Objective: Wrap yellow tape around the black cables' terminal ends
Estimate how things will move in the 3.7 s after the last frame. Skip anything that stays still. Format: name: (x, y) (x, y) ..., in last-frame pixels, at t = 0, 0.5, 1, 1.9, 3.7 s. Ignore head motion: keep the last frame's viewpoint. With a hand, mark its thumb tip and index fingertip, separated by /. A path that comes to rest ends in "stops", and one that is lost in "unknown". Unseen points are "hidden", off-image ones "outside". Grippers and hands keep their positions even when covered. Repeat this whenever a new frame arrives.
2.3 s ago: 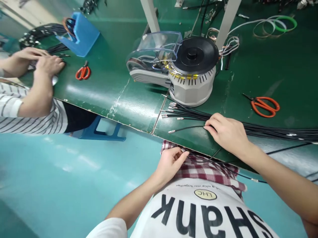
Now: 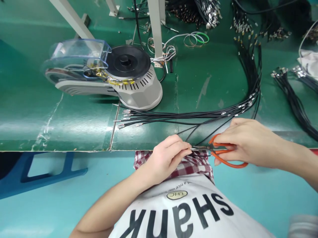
black cable with metal terminal: (211, 134) (210, 134) (209, 135) (206, 136) (200, 142)
left hand: (187, 151)/(194, 149) (188, 152)/(193, 150) (189, 156)/(194, 153) (188, 157)/(192, 154) (168, 142)/(171, 137)

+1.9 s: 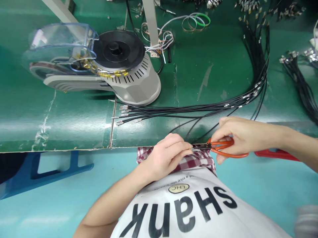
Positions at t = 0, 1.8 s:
black cable with metal terminal: (210, 131) (203, 138)
left hand: (190, 153)/(195, 150) (168, 139)/(171, 133)

